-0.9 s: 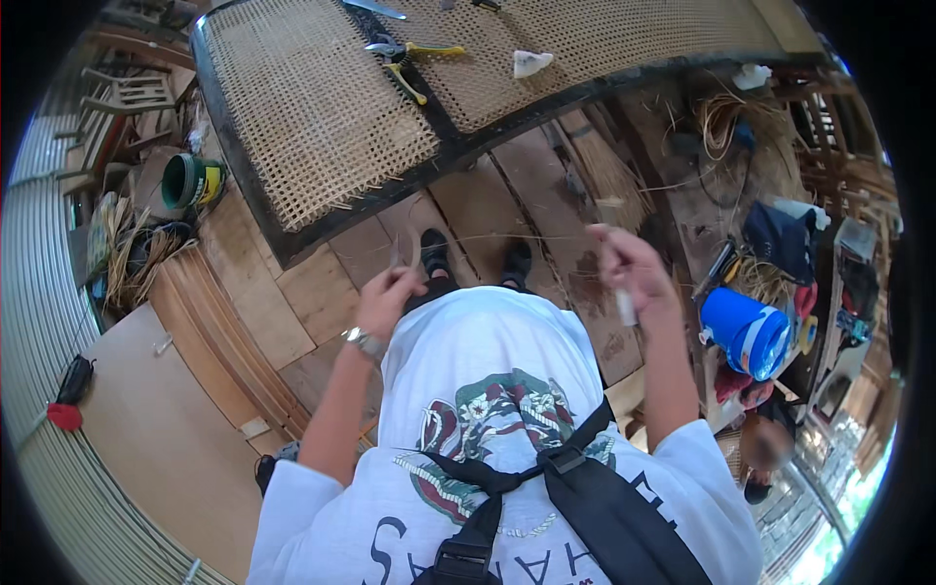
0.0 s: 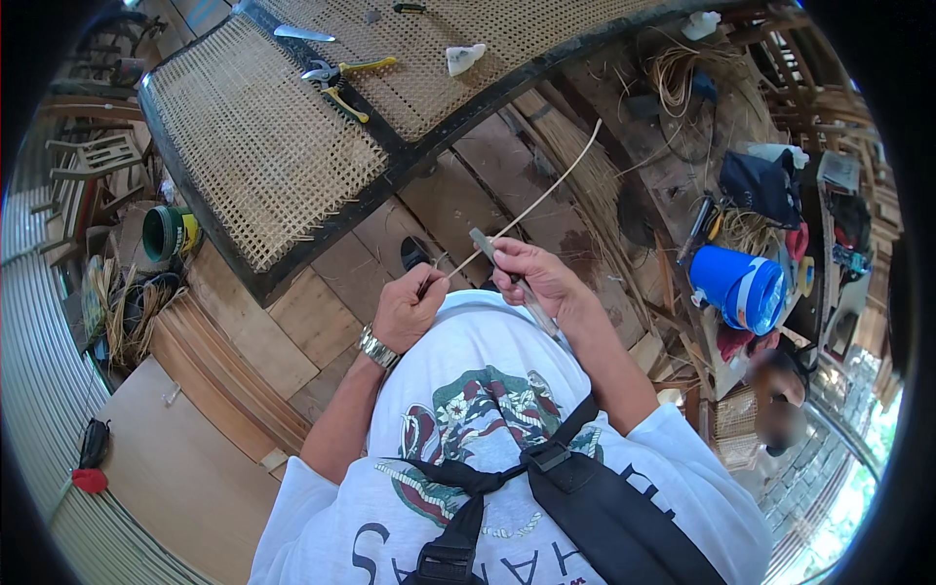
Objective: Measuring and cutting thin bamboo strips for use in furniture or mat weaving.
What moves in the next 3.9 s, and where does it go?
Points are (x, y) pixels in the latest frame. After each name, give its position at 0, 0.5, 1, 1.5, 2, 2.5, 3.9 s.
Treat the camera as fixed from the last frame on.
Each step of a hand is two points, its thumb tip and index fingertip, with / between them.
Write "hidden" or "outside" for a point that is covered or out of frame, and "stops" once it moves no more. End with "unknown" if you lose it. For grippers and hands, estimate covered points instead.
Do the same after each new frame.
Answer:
thin bamboo strip: (512, 224) (494, 235) (482, 265) (356, 298) (422, 216) (488, 172) (532, 132)
knife with pale handle: (519, 285) (506, 275) (543, 290) (694, 322) (472, 259) (563, 150) (547, 185)
small dark pointed tool: (427, 282) (384, 318) (333, 347) (253, 338) (361, 260) (358, 254) (473, 168)
left hand: (443, 282)/(439, 285) (400, 315)/(392, 318) (342, 342)/(342, 338) (267, 336)/(269, 335) (383, 264)/(387, 271) (380, 264)/(379, 269) (492, 169)/(491, 176)
right hand: (498, 254)/(490, 250) (497, 254)/(490, 250) (534, 255)/(528, 251) (705, 280)/(708, 284) (442, 201)/(429, 210) (542, 115)/(538, 116) (531, 149)/(520, 147)

